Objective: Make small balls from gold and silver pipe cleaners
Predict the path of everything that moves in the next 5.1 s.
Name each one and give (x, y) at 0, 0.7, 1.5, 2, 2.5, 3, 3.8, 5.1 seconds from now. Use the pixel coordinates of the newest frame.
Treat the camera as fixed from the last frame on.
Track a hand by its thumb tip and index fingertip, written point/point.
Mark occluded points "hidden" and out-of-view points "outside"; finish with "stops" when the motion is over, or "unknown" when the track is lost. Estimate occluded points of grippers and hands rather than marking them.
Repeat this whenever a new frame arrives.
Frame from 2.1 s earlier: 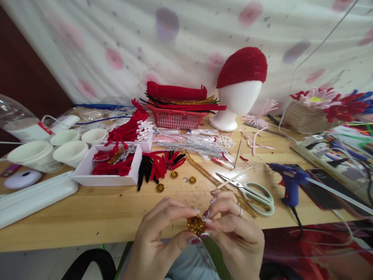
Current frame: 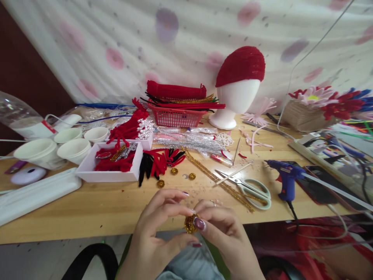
gold pipe cleaner ball: (191, 224) (195, 218) (192, 222) (192, 219) (189, 224) (206, 193) (187, 203) (194, 213)
left hand: (197, 231)/(193, 217) (198, 225)/(200, 213) (196, 227)/(189, 226) (187, 211)/(195, 216) (188, 198)/(189, 211) (139, 183)/(138, 201) (180, 192)/(184, 199) (193, 203)/(187, 218)
right hand: (196, 222)/(194, 225) (203, 220)/(197, 224) (194, 215)/(192, 222) (188, 217)/(189, 218) (183, 220)/(181, 226) (209, 190)/(204, 196) (189, 204)/(185, 203) (190, 219)/(187, 209)

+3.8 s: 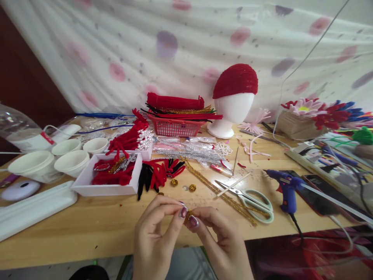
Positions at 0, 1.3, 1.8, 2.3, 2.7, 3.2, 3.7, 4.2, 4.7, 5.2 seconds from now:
gold pipe cleaner ball: (188, 219) (197, 232) (196, 221) (207, 254) (213, 209) (203, 215) (196, 234) (196, 254) (192, 226) (191, 220)
left hand: (181, 208)/(185, 216) (196, 221)/(189, 236) unknown
right hand: (191, 220)/(186, 219) (192, 238)/(189, 227) (201, 222)/(191, 214) (208, 259)/(200, 246) (216, 213)/(215, 203) (200, 222)/(208, 212) (190, 240)/(193, 231) (198, 263)/(195, 242) (193, 236)/(196, 219) (193, 226)/(197, 218)

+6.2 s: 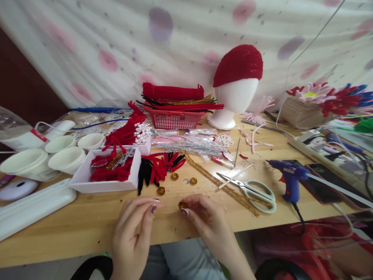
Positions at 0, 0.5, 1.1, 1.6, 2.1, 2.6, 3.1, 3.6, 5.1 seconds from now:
gold pipe cleaner ball: (183, 206) (186, 192) stops
gold pipe cleaner ball: (161, 191) (161, 191) (173, 196) (176, 193) (178, 190) stops
silver pipe cleaner: hidden hidden hidden (182, 134) (188, 129) (183, 129) (182, 115) (183, 101) (183, 98)
left hand: (150, 208)/(160, 209) (145, 206)/(147, 224) (164, 217)/(170, 199) (189, 208)/(199, 194) (179, 150)/(185, 132) (167, 128)/(167, 128) (174, 108)/(177, 115) (159, 98)/(163, 101) (176, 101)/(179, 104)
right hand: (185, 210)/(182, 205) (214, 183)/(210, 179) (208, 152)/(208, 160) (189, 138)/(190, 131) (202, 128)/(199, 131) (201, 130)/(199, 134) (202, 97)/(195, 101) (209, 100)/(203, 105) (199, 93)/(188, 100)

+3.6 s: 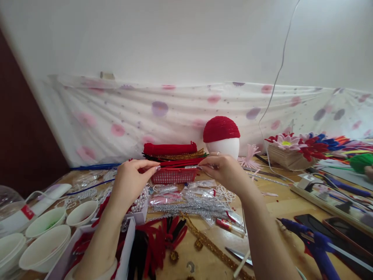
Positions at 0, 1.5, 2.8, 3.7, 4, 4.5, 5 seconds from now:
silver pipe cleaner: (178, 167) (178, 170) (176, 164) (180, 179) (180, 179) (181, 174) (184, 175)
left hand: (157, 167)/(161, 168) (171, 174)/(174, 177) (172, 164)/(175, 161) (178, 179)/(188, 175) (175, 179)/(187, 176) (174, 170)/(183, 171) (177, 174)/(189, 173)
right hand: (201, 166)/(196, 169) (191, 167)/(182, 171) (181, 172)/(175, 176) (186, 183)/(190, 192) (185, 181)/(188, 191) (182, 178)/(185, 187) (189, 177)/(189, 188)

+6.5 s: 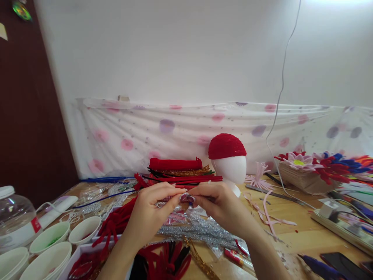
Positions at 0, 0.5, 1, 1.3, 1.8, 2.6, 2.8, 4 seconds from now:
silver pipe cleaner: (186, 194) (185, 206) (176, 191) (184, 197) (185, 206) (179, 190) (181, 190) (183, 202)
left hand: (179, 194)/(188, 195) (176, 204)/(180, 213) (172, 185)/(174, 189) (177, 193)/(181, 198) (177, 201)/(178, 211) (176, 181)/(176, 190) (173, 183)/(174, 193) (176, 201)/(174, 211)
right hand: (191, 198)/(182, 205) (190, 203)/(188, 212) (176, 199)/(180, 212) (194, 199)/(193, 210) (191, 204)/(199, 217) (186, 194)/(184, 203) (190, 192)/(189, 202) (190, 194)/(200, 209)

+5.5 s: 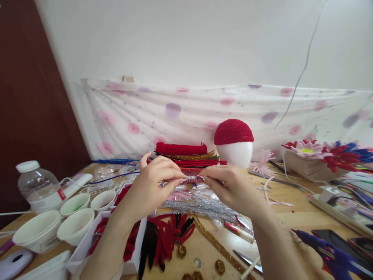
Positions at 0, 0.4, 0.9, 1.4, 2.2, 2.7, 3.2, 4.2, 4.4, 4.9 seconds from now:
silver pipe cleaner: (191, 178) (190, 182) (191, 184) (192, 181) (186, 171) (190, 184) (191, 184) (189, 188) (191, 187) (179, 173)
left hand: (180, 176)/(183, 185) (180, 180)/(181, 188) (182, 184)/(181, 193) (184, 181)/(187, 188) (183, 164)/(179, 166) (180, 182)/(183, 188) (181, 180)/(181, 189) (182, 191)/(180, 196) (182, 186)/(179, 195) (184, 161)/(180, 167)
right hand: (203, 178)/(203, 189) (202, 181)/(205, 194) (202, 182)/(205, 196) (204, 179)/(204, 190) (187, 179)/(191, 190) (199, 181)/(194, 187) (205, 181)/(203, 192) (198, 184)/(190, 191) (202, 183)/(197, 190) (183, 181)/(176, 187)

